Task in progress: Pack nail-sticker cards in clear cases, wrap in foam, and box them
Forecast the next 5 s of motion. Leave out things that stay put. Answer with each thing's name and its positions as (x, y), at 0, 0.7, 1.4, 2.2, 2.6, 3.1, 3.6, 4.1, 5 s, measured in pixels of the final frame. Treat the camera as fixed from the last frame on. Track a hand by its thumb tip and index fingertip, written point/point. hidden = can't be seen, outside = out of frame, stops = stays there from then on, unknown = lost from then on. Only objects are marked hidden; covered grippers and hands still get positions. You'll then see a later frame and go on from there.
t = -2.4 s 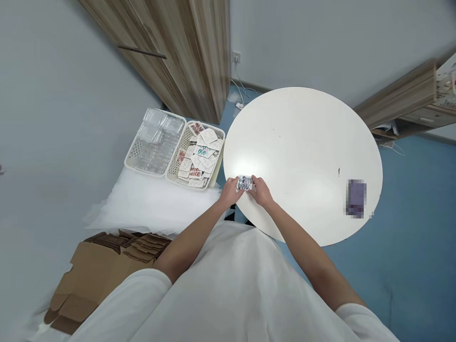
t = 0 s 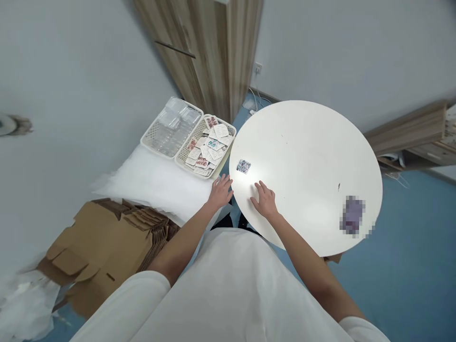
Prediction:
clear hinged plastic case: hidden hidden hidden (170, 126) (171, 129) (171, 153) (234, 220) (296, 224) (311, 206)
left hand: (233, 192)/(235, 183) (192, 219)/(192, 202) (162, 152)/(161, 147) (173, 132)/(168, 132) (173, 139)/(169, 140) (162, 162)/(170, 165) (225, 226)/(227, 218) (289, 231)/(283, 225) (307, 209)/(300, 204)
right hand: (253, 198)/(255, 185) (207, 197)/(203, 189) (177, 143)/(177, 139) (176, 134)/(171, 126) (175, 137)/(174, 133) (174, 149)/(176, 141) (240, 221)/(247, 202) (311, 234)/(307, 220) (317, 216)/(314, 209)

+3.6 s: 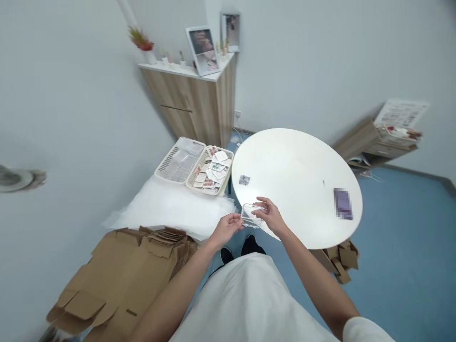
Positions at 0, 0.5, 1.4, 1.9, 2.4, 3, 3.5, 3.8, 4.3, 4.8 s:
clear hinged plastic case: (251, 216) (300, 212) (308, 198) (311, 201) (313, 200) (313, 203) stops
left hand: (245, 221)/(244, 218) (297, 217)/(290, 216) (305, 199)/(299, 198) (307, 198)/(305, 198) (309, 207)/(301, 193) (307, 217)/(306, 189) (308, 217)/(307, 195) (310, 219)/(309, 198) (310, 218)/(309, 195) (314, 217)/(309, 194)
right hand: (256, 213)/(257, 199) (314, 214)/(308, 207) (314, 203)/(311, 200) (321, 202)/(317, 201) (325, 203)/(324, 205) (325, 207)/(323, 208) (323, 210)/(322, 211) (320, 218)/(321, 202) stops

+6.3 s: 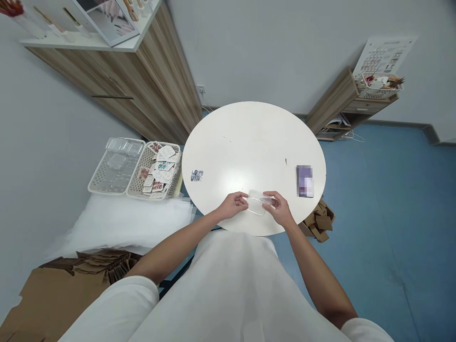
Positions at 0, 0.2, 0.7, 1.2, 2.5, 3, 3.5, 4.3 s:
clear hinged plastic case: (258, 201) (261, 195) (257, 192) (254, 194) (253, 190) stops
left hand: (249, 207)/(249, 199) (249, 208)/(249, 202) (248, 207)/(247, 201) (246, 206)/(245, 199) (251, 207)/(249, 199) (250, 208)/(247, 200) (221, 201)/(221, 196) (196, 184)/(196, 171)
right hand: (264, 203)/(264, 195) (268, 192)/(264, 192) (268, 196)/(265, 192) (259, 207)/(262, 196) (258, 208)/(257, 200) unknown

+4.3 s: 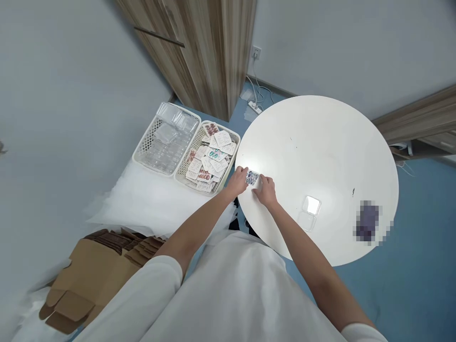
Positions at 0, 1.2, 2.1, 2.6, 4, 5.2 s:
blue patterned nail-sticker card: (253, 179) (281, 197) (309, 220) (306, 221) (308, 221) (329, 242)
clear hinged plastic case: (309, 212) (309, 212) (309, 212) (309, 212) (309, 213) (331, 232)
left hand: (247, 185)/(249, 170) (272, 203)/(279, 185) (298, 225)/(303, 210) (294, 227)/(302, 212) (297, 226)/(299, 210) (323, 234)/(317, 223)
right hand: (255, 190)/(261, 175) (281, 205)/(289, 189) (305, 227)/(310, 211) (305, 230)/(308, 214) (306, 229)/(312, 212) (342, 231)/(333, 221)

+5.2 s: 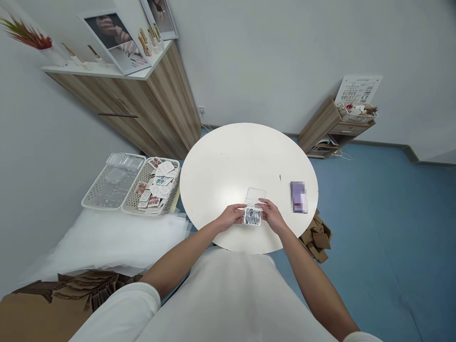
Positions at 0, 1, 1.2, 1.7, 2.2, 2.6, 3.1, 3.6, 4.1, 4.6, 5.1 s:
blue patterned nail-sticker card: (252, 217) (256, 209) (254, 209) (255, 210) (254, 207) (235, 215) (198, 227) (195, 211) (195, 194) (194, 192) (193, 190)
clear hinged plastic case: (254, 208) (256, 207) (254, 209) (256, 210) (254, 206) (235, 215) (198, 227) (195, 211) (194, 193) stops
left hand: (247, 212)/(248, 207) (249, 206)/(249, 206) (253, 215)/(250, 222) (256, 218)/(249, 224) (253, 220)/(247, 198) (235, 226)/(228, 206) (196, 239)/(194, 219) (197, 221)/(192, 205) (195, 200)/(190, 191) (194, 198)/(188, 189) (191, 214)/(185, 200)
right hand: (262, 205)/(259, 201) (263, 211)/(263, 204) (261, 213)/(262, 205) (262, 213)/(263, 205) (260, 211)/(264, 198) (243, 225)/(240, 209) (204, 238)/(207, 221) (201, 219)/(203, 205) (199, 200)/(199, 189) stops

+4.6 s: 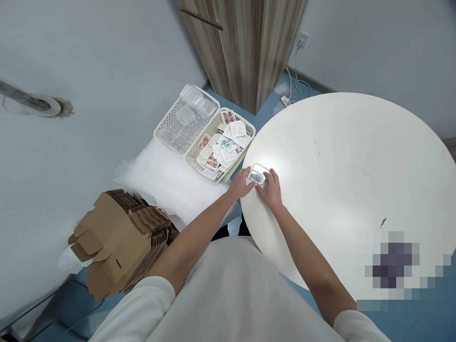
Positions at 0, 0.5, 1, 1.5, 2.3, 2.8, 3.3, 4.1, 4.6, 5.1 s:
white foam sheet: hidden hidden hidden (171, 205) (178, 193) (170, 204) (187, 222) (312, 243) (306, 236) (305, 232)
left hand: (254, 183)/(251, 167) (246, 201)/(245, 182) (209, 213)/(208, 198) (177, 217)/(177, 197) (178, 177)/(182, 179) unknown

